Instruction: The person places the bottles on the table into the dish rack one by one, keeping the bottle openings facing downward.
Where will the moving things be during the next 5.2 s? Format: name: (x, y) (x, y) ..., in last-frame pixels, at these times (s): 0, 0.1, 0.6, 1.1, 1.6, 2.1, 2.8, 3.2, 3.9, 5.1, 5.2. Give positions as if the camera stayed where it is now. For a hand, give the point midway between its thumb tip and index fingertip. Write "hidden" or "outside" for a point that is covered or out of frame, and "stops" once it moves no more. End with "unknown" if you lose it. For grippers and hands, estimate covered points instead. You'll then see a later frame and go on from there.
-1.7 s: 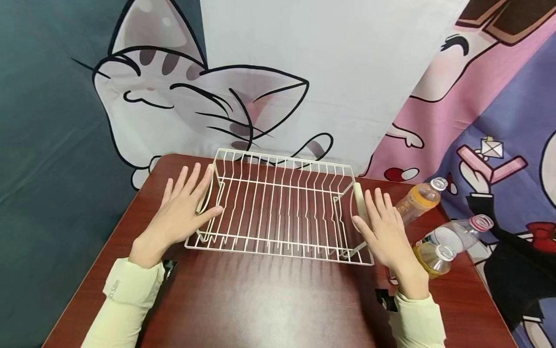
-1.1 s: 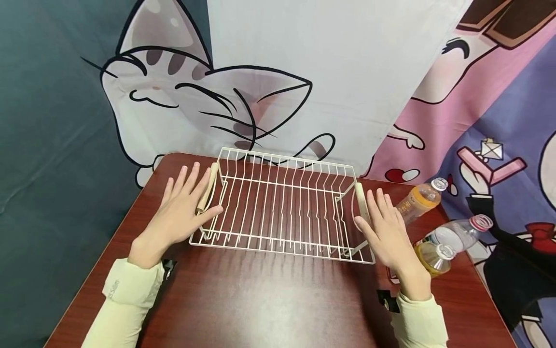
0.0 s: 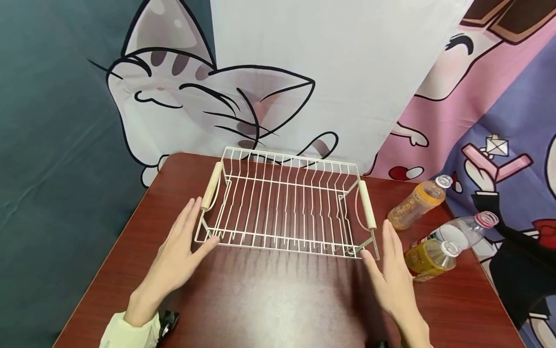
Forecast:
tea bottle with yellow and red label: (427, 259) (427, 259) (427, 259) (427, 259) (427, 259) (427, 259) (427, 259) (416, 254) (417, 254) (391, 238) (384, 236)
right hand: (374, 235) (374, 237) (366, 245) (364, 245) (412, 256) (471, 280) (428, 268) (419, 267) (418, 266) (399, 251) (390, 249)

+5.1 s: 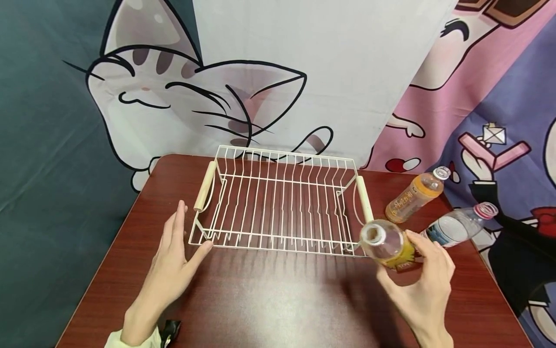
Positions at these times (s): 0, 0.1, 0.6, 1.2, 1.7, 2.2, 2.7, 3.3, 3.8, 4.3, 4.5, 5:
tea bottle with yellow and red label: (393, 247) (384, 247) (338, 256) (313, 266) (309, 267) (307, 249) (314, 252) (317, 241) (305, 229) (290, 207) (285, 190) (263, 171)
left hand: (197, 222) (202, 223) (262, 240) (294, 258) (293, 265) (281, 254) (287, 261) (293, 261) (285, 254) (263, 231) (235, 219) (211, 216)
right hand: (399, 249) (390, 248) (347, 256) (324, 266) (319, 266) (346, 240) (342, 236) (334, 218) (315, 198) (298, 171) (293, 154) (264, 134)

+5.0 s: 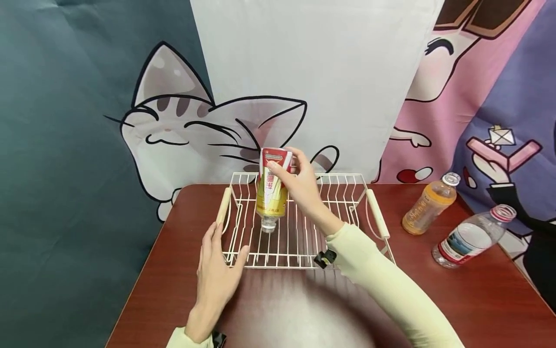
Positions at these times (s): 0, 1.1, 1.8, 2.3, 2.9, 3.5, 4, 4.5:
tea bottle with yellow and red label: (273, 189) (243, 185) (245, 189) (250, 192) stops
right hand: (272, 155) (241, 155) (244, 160) (247, 165) (247, 165) (251, 164) (253, 165) (255, 161)

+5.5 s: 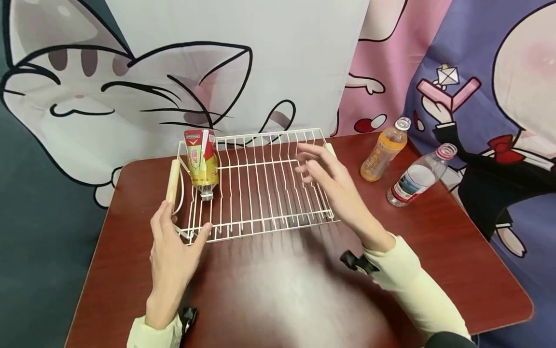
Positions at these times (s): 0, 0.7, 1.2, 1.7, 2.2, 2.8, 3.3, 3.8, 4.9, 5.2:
clear water bottle with red and white label: (419, 178) (419, 178) (419, 178) (419, 178) (419, 178) (419, 178) (420, 179) (420, 179) (422, 180) (401, 187)
right hand: (301, 154) (385, 205) (391, 207) (425, 205) (451, 198) (430, 185) (413, 182) (413, 182) (412, 188) (397, 197)

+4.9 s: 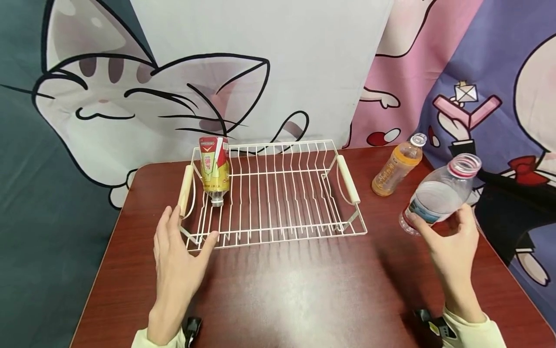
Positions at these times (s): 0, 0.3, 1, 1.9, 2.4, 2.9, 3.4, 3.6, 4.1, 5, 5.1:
clear water bottle with red and white label: (438, 197) (415, 203) (345, 236) (306, 264) (305, 265) (303, 252) (309, 245) (305, 242) (294, 232) (275, 164) (272, 157)
left hand: (194, 220) (202, 222) (257, 250) (300, 272) (298, 272) (291, 264) (289, 261) (286, 261) (277, 258) (190, 223) (191, 223)
right hand: (426, 204) (410, 212) (357, 236) (322, 258) (319, 259) (331, 245) (344, 222) (335, 216) (321, 198) (297, 116) (289, 108)

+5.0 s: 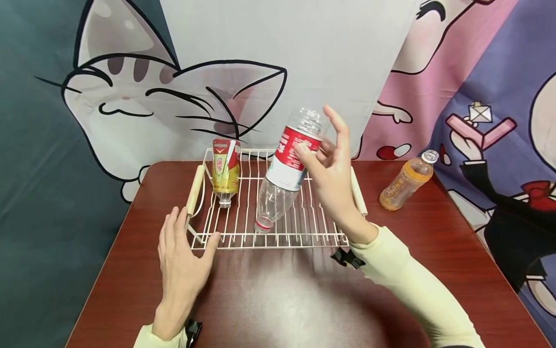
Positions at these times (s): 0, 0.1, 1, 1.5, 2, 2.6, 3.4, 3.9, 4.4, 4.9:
clear water bottle with red and white label: (288, 169) (285, 162) (255, 142) (255, 154) (254, 163) stops
right hand: (311, 125) (304, 117) (261, 100) (260, 116) (255, 127) (256, 128) (259, 134) (259, 132) (269, 121) (283, 114)

